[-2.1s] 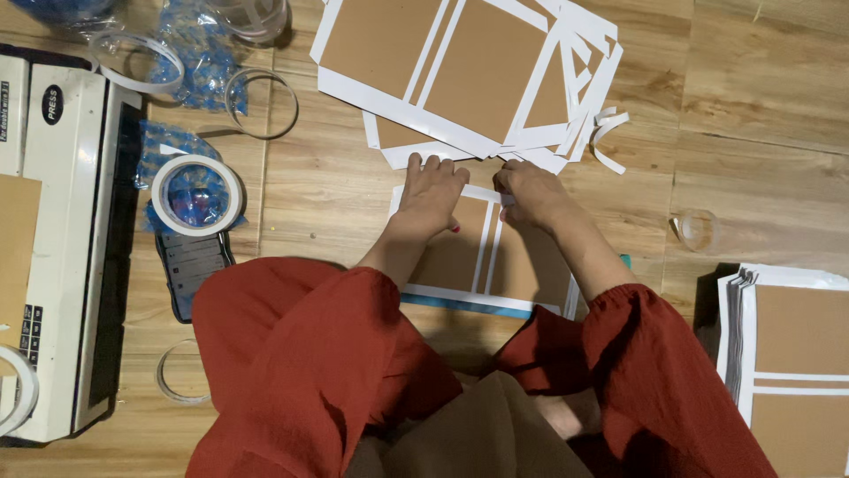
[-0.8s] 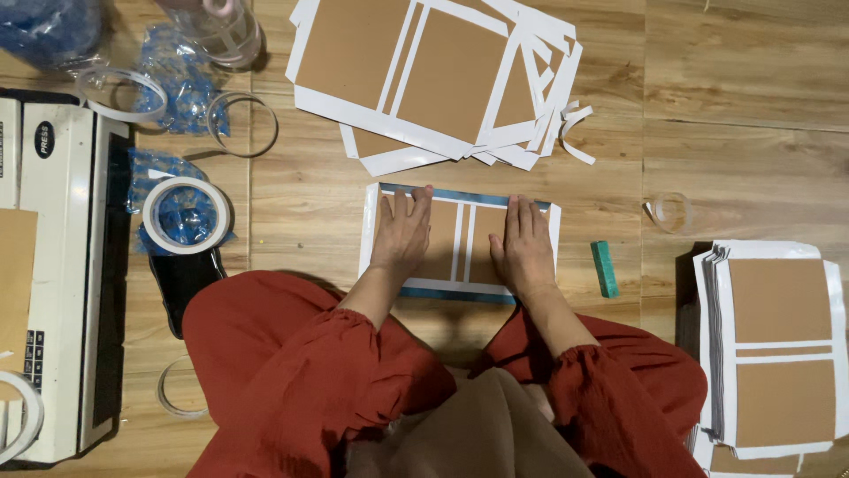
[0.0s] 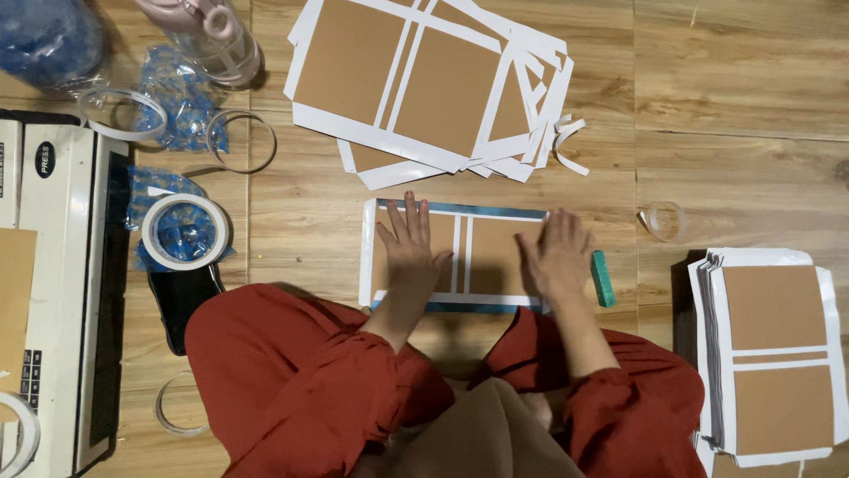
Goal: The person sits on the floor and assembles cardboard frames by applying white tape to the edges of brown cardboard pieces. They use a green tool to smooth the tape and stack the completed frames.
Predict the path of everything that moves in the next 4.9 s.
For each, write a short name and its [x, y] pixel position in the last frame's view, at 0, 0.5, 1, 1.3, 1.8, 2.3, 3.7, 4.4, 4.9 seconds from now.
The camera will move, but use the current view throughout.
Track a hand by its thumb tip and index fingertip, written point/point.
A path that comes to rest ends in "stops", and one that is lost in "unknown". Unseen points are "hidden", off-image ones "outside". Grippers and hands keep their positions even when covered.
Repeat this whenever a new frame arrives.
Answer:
brown cardboard cover with blue and white edges: [462, 255] [474, 267] [473, 263] [472, 265] [484, 261] [481, 278] [482, 179] stops
green smoothing tool: [602, 279] [442, 218] [520, 195] [410, 226] [632, 236] stops
left hand: [453, 253]/[423, 205] [414, 262]/[406, 228] [414, 259]/[408, 229] [422, 265]/[402, 236] [435, 281]/[413, 231] [428, 276]/[391, 215] [422, 264]/[423, 264] stops
right hand: [519, 235]/[555, 212] [443, 226]/[452, 208] [522, 205]/[532, 200] [415, 233]/[418, 223] [511, 256]/[523, 200] [507, 273]/[518, 260] [433, 276]/[439, 276] [454, 270]/[453, 267] [488, 277]/[484, 270]

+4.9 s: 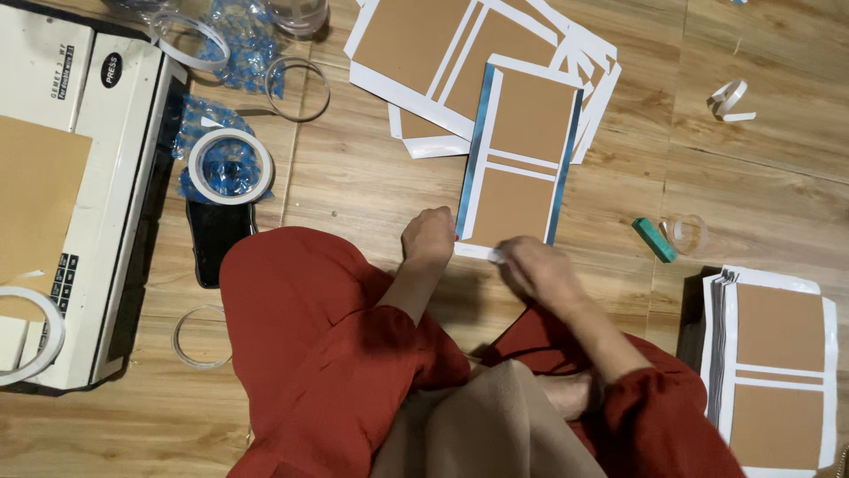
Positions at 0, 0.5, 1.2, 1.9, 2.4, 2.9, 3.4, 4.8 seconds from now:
brown cardboard cover with blue and white edges: [520, 163] [523, 168] [504, 180] [500, 171] [505, 169] [506, 166] [504, 170] [491, 176]
green smoothing tool: [654, 239] [654, 239] [654, 239] [654, 239] [654, 239] [497, 246] [479, 255] [643, 256]
curled tape backing strip: [496, 256] [632, 267] [812, 280] stops
left hand: [450, 236]/[450, 236] [467, 235]/[456, 227] [453, 246]/[445, 242] [467, 252]/[469, 231] [456, 243]/[457, 225] [463, 245]/[465, 232] [459, 235]/[466, 230] [512, 160]/[534, 157]
right hand: [514, 259]/[511, 252] [577, 231]/[581, 232] [497, 266]/[495, 257] [499, 257]/[524, 227] [577, 233]/[594, 212] [509, 255]/[518, 237] [489, 273]/[499, 254] [568, 225]/[592, 204]

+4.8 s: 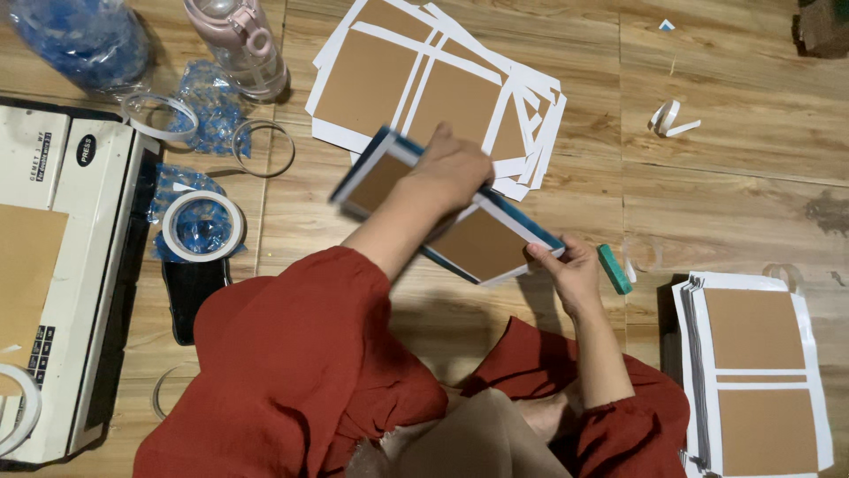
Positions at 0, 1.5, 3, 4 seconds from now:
brown cardboard cover with blue and white edges: [448, 207] [463, 195] stops
left hand: [464, 191]/[485, 186] [422, 263]/[438, 257] [425, 264]/[437, 259] [438, 268]/[435, 241]
right hand: [527, 245]/[548, 224] [444, 290]/[445, 287] [440, 286]/[432, 281] [547, 242]/[550, 236]

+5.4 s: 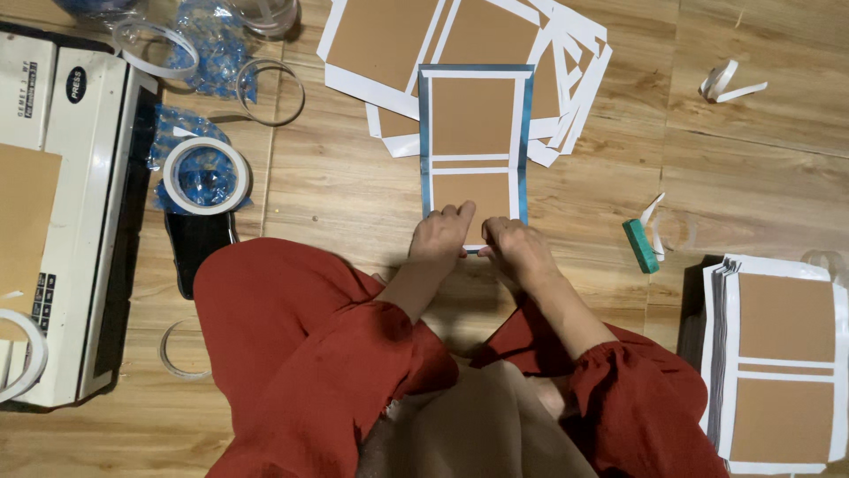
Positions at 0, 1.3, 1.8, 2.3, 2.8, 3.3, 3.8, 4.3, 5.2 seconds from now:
brown cardboard cover with blue and white edges: [472, 163] [465, 165] [466, 164] [463, 174] [581, 138] [768, 113] [619, 166] [517, 188] [733, 203]
green smoothing tool: [641, 246] [462, 252] [430, 250] [459, 347] stops
left hand: [462, 253]/[458, 221] [432, 245]/[437, 197] [421, 218]/[438, 197] [419, 222]/[429, 198] [430, 211]/[428, 192] [433, 210]/[438, 197] [433, 219]/[438, 206] [429, 196]/[463, 196] [422, 176]/[436, 169]
right hand: [481, 253]/[492, 234] [473, 261]/[473, 246] [437, 262]/[443, 253] [497, 240]/[501, 230] [600, 204]/[603, 206] [741, 197]/[748, 200] [612, 240]/[618, 209] [534, 262]/[545, 251] [722, 240]/[741, 231]

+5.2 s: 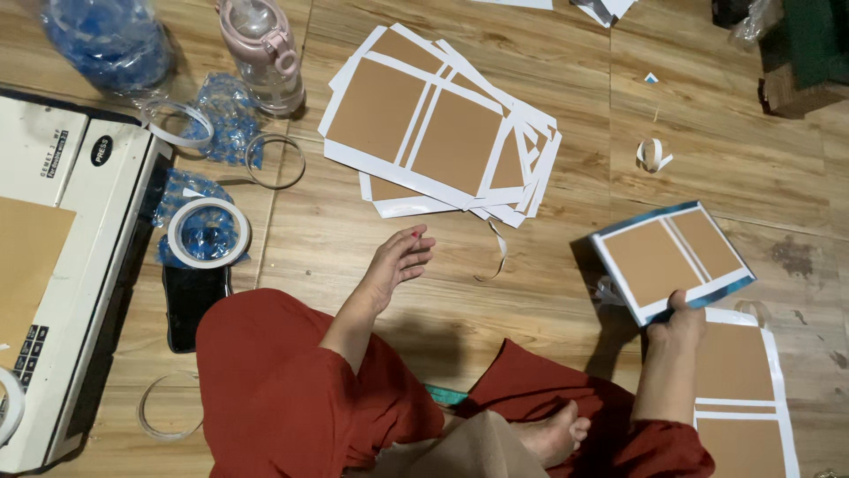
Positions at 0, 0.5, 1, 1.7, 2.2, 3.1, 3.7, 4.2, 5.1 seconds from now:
brown cardboard cover with blue and white edges: [674, 260] [629, 224] stops
brown cardboard cover with white flaps: [418, 126] [414, 117] [445, 169] [473, 249] [465, 248] [459, 249] [456, 247] [474, 248] [465, 268]
long white tape backing strip: hidden hidden hidden hidden hidden hidden [494, 283] [674, 333] [674, 333]
left hand: [413, 235]/[424, 229] [337, 156]/[315, 144] [381, 210]/[377, 205] [393, 274]/[381, 269] [393, 272]/[381, 265] [392, 274]/[381, 267] [391, 273]/[382, 266] [392, 269]/[388, 268] [437, 301]/[438, 299]
right hand: [670, 292]/[685, 284] [521, 191]/[522, 184] [521, 204]/[525, 208] [402, 298]/[405, 298] [406, 298]/[408, 295] [406, 294]/[409, 296] [522, 275]/[522, 272] [539, 304]/[562, 272] [470, 323]/[466, 316]

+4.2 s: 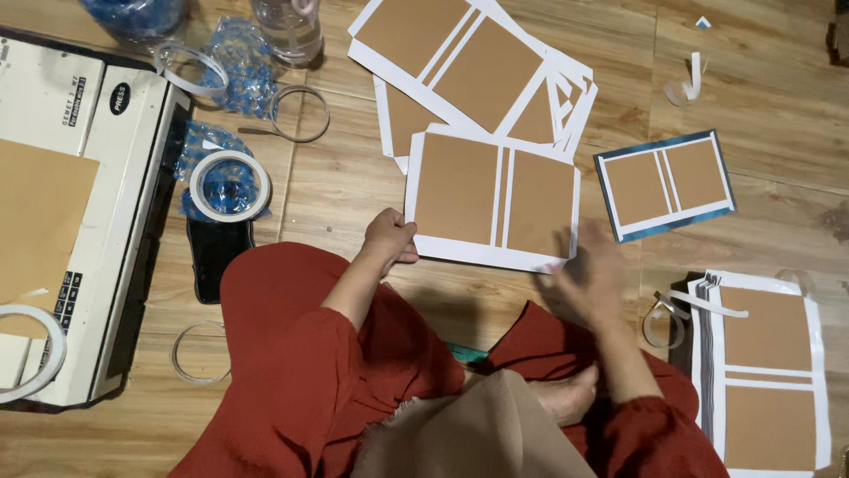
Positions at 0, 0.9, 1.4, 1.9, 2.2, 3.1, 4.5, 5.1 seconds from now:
brown cardboard cover with white flaps: [500, 199] [481, 221] [479, 213] stops
green smoothing tool: [467, 353] [467, 353] [467, 353] [467, 353] [467, 353] hidden [528, 250] [514, 242]
left hand: [412, 226]/[408, 225] [457, 259]/[459, 257] [456, 265]/[452, 243] [455, 257]/[451, 236] [454, 251]/[449, 228] [453, 244]/[447, 229] [428, 253]/[423, 236] [416, 248]/[411, 238]
right hand: [565, 263]/[591, 230] [492, 282]/[487, 276] [486, 270]/[494, 258] [494, 266]/[507, 229] [496, 256]/[508, 235] [454, 357]/[458, 329] [523, 249]/[532, 247] [507, 239]/[511, 237]

